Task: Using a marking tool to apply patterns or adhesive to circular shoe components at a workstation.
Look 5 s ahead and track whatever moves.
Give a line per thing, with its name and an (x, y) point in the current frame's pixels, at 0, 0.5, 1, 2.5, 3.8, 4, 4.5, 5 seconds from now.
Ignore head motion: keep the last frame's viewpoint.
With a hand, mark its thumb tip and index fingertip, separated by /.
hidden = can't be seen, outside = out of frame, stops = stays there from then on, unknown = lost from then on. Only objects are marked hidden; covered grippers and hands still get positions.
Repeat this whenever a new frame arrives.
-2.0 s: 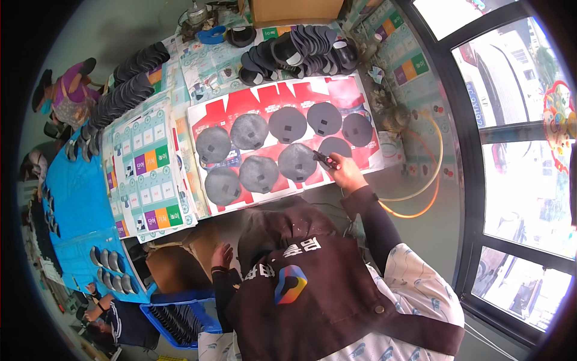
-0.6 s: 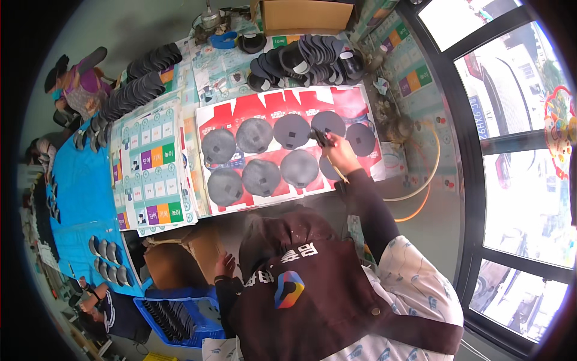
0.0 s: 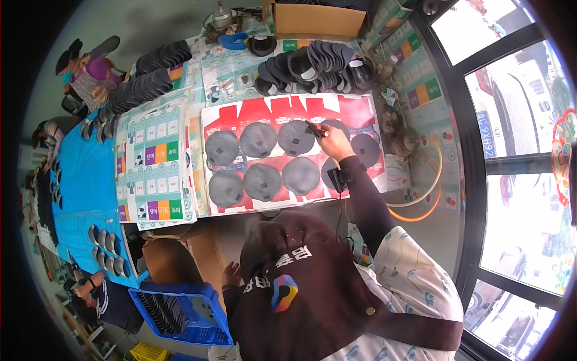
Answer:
black spray gun with hoses: (317, 130) (327, 140) (315, 143) (357, 141) (361, 142) (348, 141) (356, 142) (362, 151)
left hand: (233, 265)/(235, 259) (221, 257)/(225, 254) (224, 260)/(227, 256) (237, 251)/(237, 245) (246, 247)/(250, 244) (248, 246)/(251, 242) (246, 248)/(250, 243) (244, 246)/(248, 245)
right hand: (322, 133)/(319, 130) (333, 143)/(330, 139) (320, 146)/(319, 146) (358, 146)/(356, 143) (362, 148)/(362, 143) (351, 145)/(351, 140) (358, 148)/(358, 142) (366, 154)/(363, 150)

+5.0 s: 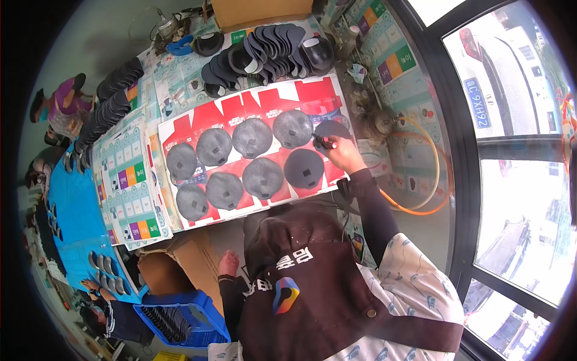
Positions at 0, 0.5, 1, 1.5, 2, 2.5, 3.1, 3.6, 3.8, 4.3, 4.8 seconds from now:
black spray gun with hoses: (325, 143) (330, 172) (325, 181) (340, 179) (328, 186) (333, 183) (337, 184) (334, 185) (349, 164) (353, 148) (362, 148)
left hand: (226, 252)/(230, 250) (211, 249)/(214, 248) (228, 270)/(232, 266) (228, 260)/(231, 256) (233, 263)/(233, 258) (234, 266)/(235, 261) (235, 266)/(235, 258) (230, 263)/(233, 259) (231, 262)/(234, 257) stops
right hand: (329, 146)/(327, 141) (333, 176)/(331, 169) (331, 179)/(328, 168) (343, 178)/(343, 170) (330, 184)/(330, 176) (337, 180)/(336, 176) (341, 180)/(339, 175) (337, 188)/(335, 180) (346, 170)/(345, 163) (353, 151)/(353, 146) (358, 154)/(354, 146)

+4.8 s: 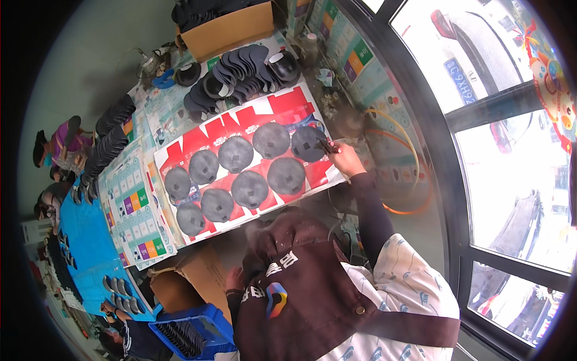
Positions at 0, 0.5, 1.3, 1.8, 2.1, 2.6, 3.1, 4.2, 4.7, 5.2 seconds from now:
black spray gun with hoses: (329, 146) (332, 152) (326, 156) (339, 150) (332, 162) (348, 155) (345, 162) stops
left hand: (233, 269)/(236, 264) (239, 269)/(240, 262) (233, 270)/(237, 265) (236, 271)/(239, 265) (233, 271)/(235, 265) (211, 259)/(210, 257) (184, 207)/(184, 198) (179, 224)/(177, 217) (181, 220)/(179, 217) (186, 208)/(184, 203)
right hand: (331, 153)/(328, 147) (333, 159)/(332, 153) (330, 164)/(329, 160) (342, 156)/(340, 150) (337, 166)/(335, 162) (351, 172)/(351, 154) (263, 190)/(262, 183) (215, 192)/(213, 188) (214, 191)/(215, 189) (215, 194)/(216, 193)

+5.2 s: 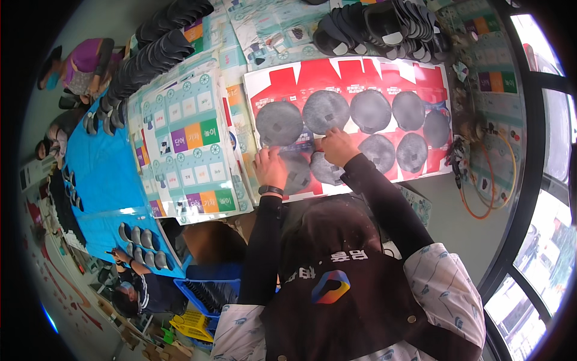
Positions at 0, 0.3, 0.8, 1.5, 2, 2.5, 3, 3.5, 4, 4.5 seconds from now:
round dark gray shoe piece: (291, 172) (291, 172) (291, 172) (291, 172) (257, 149) (165, 116) (159, 114) (152, 116) stops
round dark gray shoe piece: (327, 168) (327, 168) (327, 168) (327, 168) (337, 159) (172, 106) (195, 100) stops
left hand: (280, 157)/(279, 149) (278, 155)/(276, 150) (272, 161)/(267, 144) (278, 159)/(276, 153) (232, 160)/(231, 158) (154, 128)/(151, 128) (146, 124)/(147, 123) (167, 142)/(161, 140) (255, 130)/(250, 121) (259, 118)/(256, 110)
right hand: (328, 148)/(327, 146) (330, 149)/(329, 146) (329, 149)/(329, 146) (328, 152)/(327, 148) (340, 152)/(337, 146) (195, 101)/(197, 99) (217, 94)/(214, 90) (225, 109)/(224, 92) (326, 91)/(324, 88) (320, 91)/(319, 89)

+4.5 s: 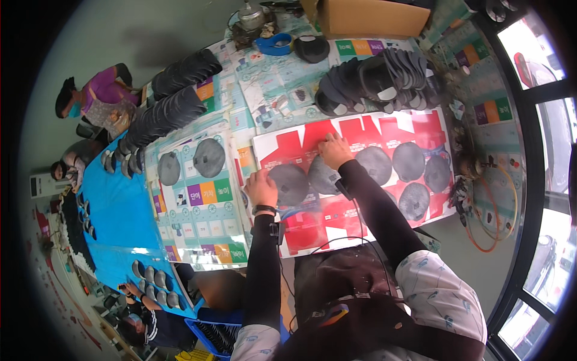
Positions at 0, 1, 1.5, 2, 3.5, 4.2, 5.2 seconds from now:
round dark gray shoe piece: (288, 185) (288, 185) (290, 185) (243, 218) (177, 203) stops
round dark gray shoe piece: (325, 175) (325, 175) (326, 176) (318, 183) (217, 196) stops
left hand: (268, 178)/(265, 171) (281, 174)/(284, 164) (280, 165)/(280, 163) (220, 219)/(217, 217) (185, 218)/(175, 215) (357, 197)/(347, 189) (346, 183)/(343, 186)
right hand: (324, 151)/(323, 149) (324, 154)/(323, 150) (324, 154)/(324, 153) (312, 181)/(316, 176) (264, 221)/(263, 214) (447, 224)/(447, 220) (419, 215)/(415, 219)

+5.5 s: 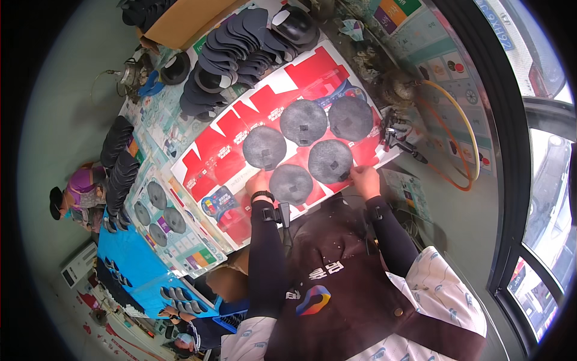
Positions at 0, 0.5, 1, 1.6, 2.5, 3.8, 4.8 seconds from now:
round dark gray shoe piece: (264, 148) (264, 148) (264, 148) (264, 148) (263, 146) (168, 268) (180, 252)
round dark gray shoe piece: (330, 162) (330, 162) (330, 162) (330, 162) (328, 160) (183, 265) (193, 249)
left hand: (261, 166)/(262, 169) (259, 168)/(260, 170) (268, 170)/(267, 170) (260, 168)/(259, 173) (256, 158)/(255, 164) (172, 275)/(168, 272) (191, 263)/(189, 259)
right hand: (353, 170)/(352, 175) (358, 170)/(357, 173) (355, 173)/(357, 170) (350, 175)/(351, 176) (347, 171)/(350, 174) (196, 264)/(197, 262) (207, 248)/(204, 243)

